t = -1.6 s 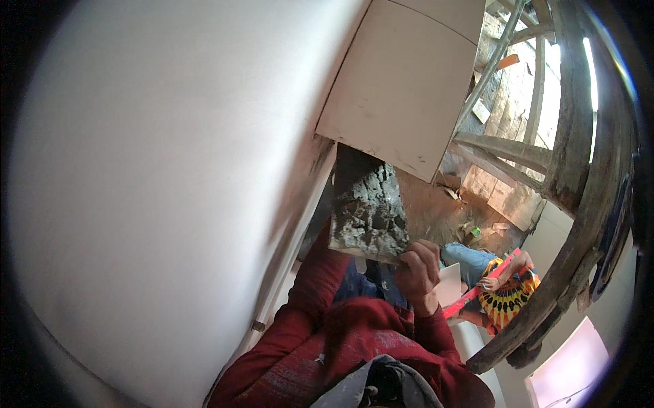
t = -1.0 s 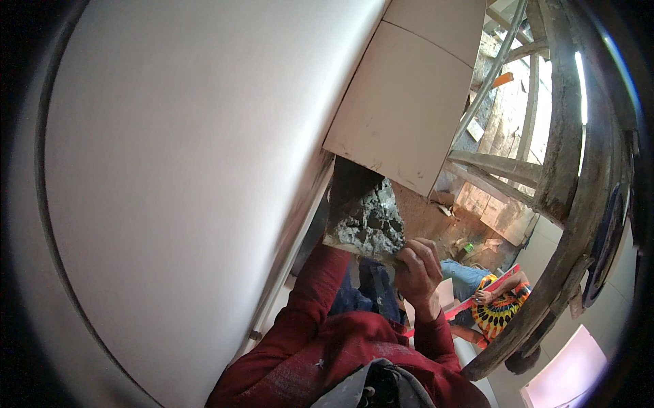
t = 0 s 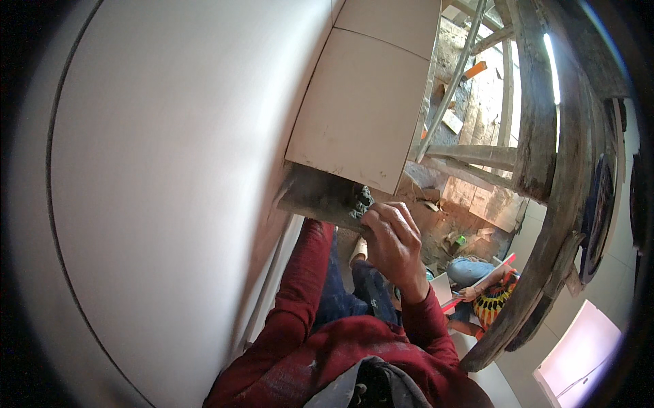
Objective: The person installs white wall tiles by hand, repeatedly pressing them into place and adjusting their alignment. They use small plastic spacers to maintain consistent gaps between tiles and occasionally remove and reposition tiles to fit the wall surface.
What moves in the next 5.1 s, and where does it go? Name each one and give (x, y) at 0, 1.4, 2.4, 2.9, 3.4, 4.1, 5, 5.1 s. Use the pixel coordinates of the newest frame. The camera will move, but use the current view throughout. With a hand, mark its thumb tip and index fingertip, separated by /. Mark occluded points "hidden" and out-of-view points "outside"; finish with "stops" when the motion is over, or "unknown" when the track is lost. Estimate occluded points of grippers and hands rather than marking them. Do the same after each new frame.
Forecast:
mortar-smeared white wall tile: (327, 202) (329, 150) (337, 124) (337, 119) (341, 109) (338, 168) (341, 142) (341, 141)
left hand: (337, 181)/(329, 170) (323, 151)/(325, 146) (320, 169)/(317, 162) (316, 157)/(311, 149) (315, 152)/(311, 143) (316, 145)/(316, 142) (342, 150)/(328, 142) (342, 151)/(328, 143)
right hand: (367, 230)/(366, 217) (365, 196)/(367, 186) unknown

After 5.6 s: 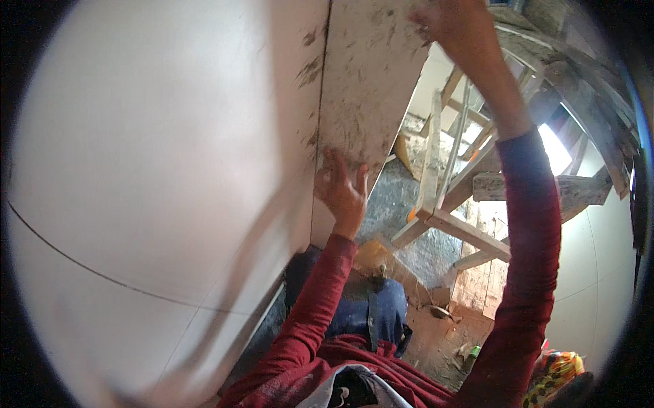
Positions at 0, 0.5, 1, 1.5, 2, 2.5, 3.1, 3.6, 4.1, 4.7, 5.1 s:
mortar-smeared white wall tile: (368, 71) (372, 73) (373, 85) (363, 104) (377, 98) (366, 65) (368, 73) (366, 73) (366, 80) (359, 106) (371, 108)
left hand: (361, 168)/(332, 152) (365, 169)/(331, 151) (364, 172)/(340, 155) (360, 174)/(335, 155) (378, 124)/(340, 79) (353, 138)/(333, 94) (350, 139)/(335, 107) (350, 139)/(337, 108) (345, 131)/(332, 87) (382, 162)/(358, 105) (378, 162)/(357, 110)
right hand: (419, 10)/outside (417, 9)/outside (424, 8)/outside (417, 1)/outside (430, 2)/(443, 2) (297, 34)/(307, 44) (310, 33)/(325, 49) (319, 38)/(335, 55) (334, 36)/(344, 48) (355, 55)/(365, 54) (326, 57)/(350, 63)

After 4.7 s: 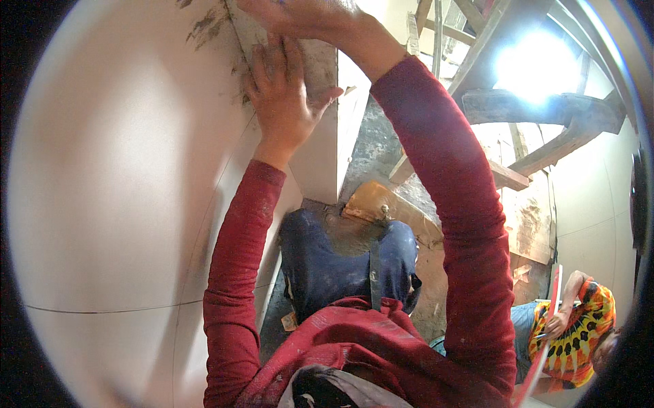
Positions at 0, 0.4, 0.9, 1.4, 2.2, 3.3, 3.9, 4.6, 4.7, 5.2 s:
mortar-smeared white wall tile: (296, 41) (313, 39) (298, 52) stops
small white tile spacer: hidden hidden hidden hidden hidden (318, 121) (310, 152) (329, 138) (333, 126) (329, 116)
left hand: (342, 94)/(292, 39) (338, 95)/(294, 45) (270, 119)/(251, 99) (317, 123)/(302, 115) (291, 93)/(280, 97) (317, 94)/(288, 101) (307, 143)/(312, 139) (308, 151)/(316, 158) (307, 144)/(313, 150) (326, 89)/(309, 80)
right hand: outside (206, 4)/outside outside unknown

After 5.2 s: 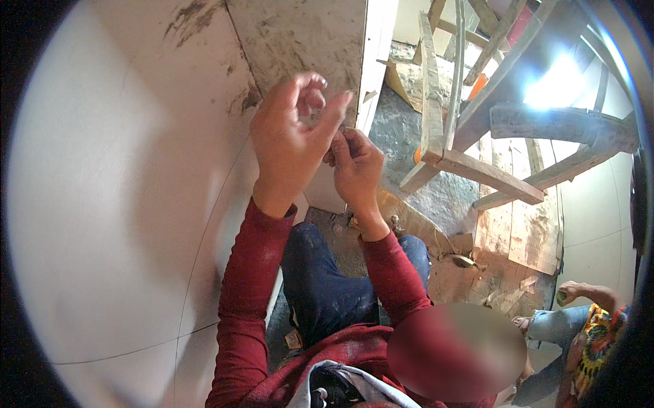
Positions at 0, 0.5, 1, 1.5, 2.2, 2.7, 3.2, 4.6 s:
mortar-smeared white wall tile: (305, 43) (297, 32) (295, 22) outside outside (319, 10) (317, 22) hidden
small white tile spacer: (341, 128) hidden hidden hidden hidden hidden (345, 125) (357, 124)
left hand: (341, 98)/(319, 86) (336, 102)/(326, 69) (344, 99)/(330, 71) (343, 100)/(311, 80) unknown
right hand: (337, 132)/(332, 139) (330, 129)/(325, 135) (329, 133)/(325, 132) (331, 133)/(326, 138) (329, 135)/(327, 136) (327, 141)/(324, 142) (346, 129)/(342, 132) (356, 127)/(362, 122)

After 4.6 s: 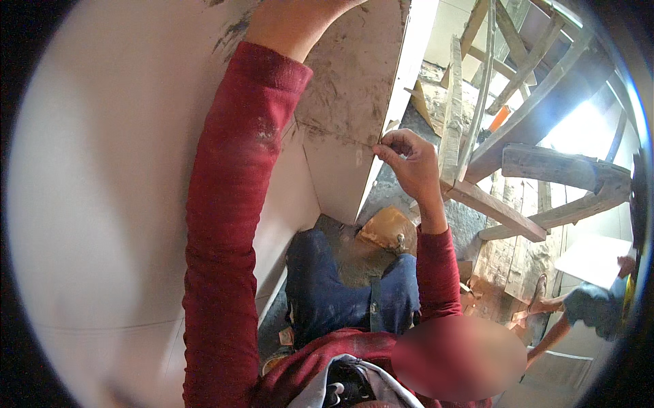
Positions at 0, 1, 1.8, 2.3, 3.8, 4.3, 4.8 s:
small white tile spacer: (377, 147) (391, 130) (395, 132) (399, 127) hidden hidden hidden
right hand: (376, 150)/(382, 145) (388, 142)/(394, 130) stops

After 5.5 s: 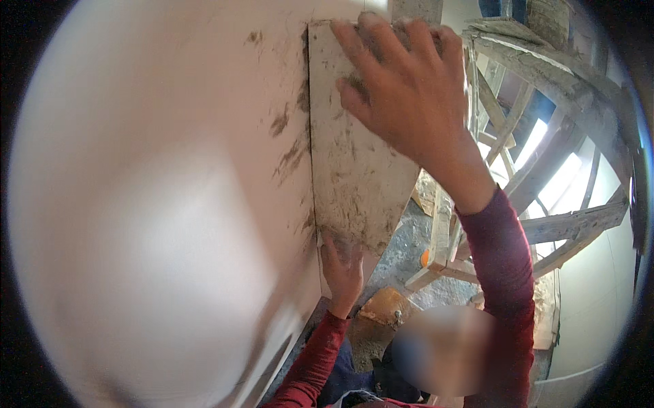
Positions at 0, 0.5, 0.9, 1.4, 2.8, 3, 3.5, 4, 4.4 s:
mortar-smeared white wall tile: (363, 153) (340, 83) (376, 74) (342, 81) (344, 118) (360, 127) (367, 131) (361, 133) (359, 129)
left hand: (361, 247)/(324, 229) (355, 246)/(327, 221) (419, 108)/(354, 57) (387, 114)/(345, 74) (374, 130)/(279, 103) (397, 139)/(299, 122) (406, 138)/(309, 129) (402, 137)/(305, 134) (442, 164)/(302, 125)
right hand: (358, 77)/(347, 29) (360, 114)/(355, 56) (506, 126)/(499, 102) (395, 269)/(387, 271) (371, 276)/(373, 267) (381, 278)/(380, 268) (378, 278)/(380, 270) (376, 288)/(376, 280) (378, 278)/(378, 274)

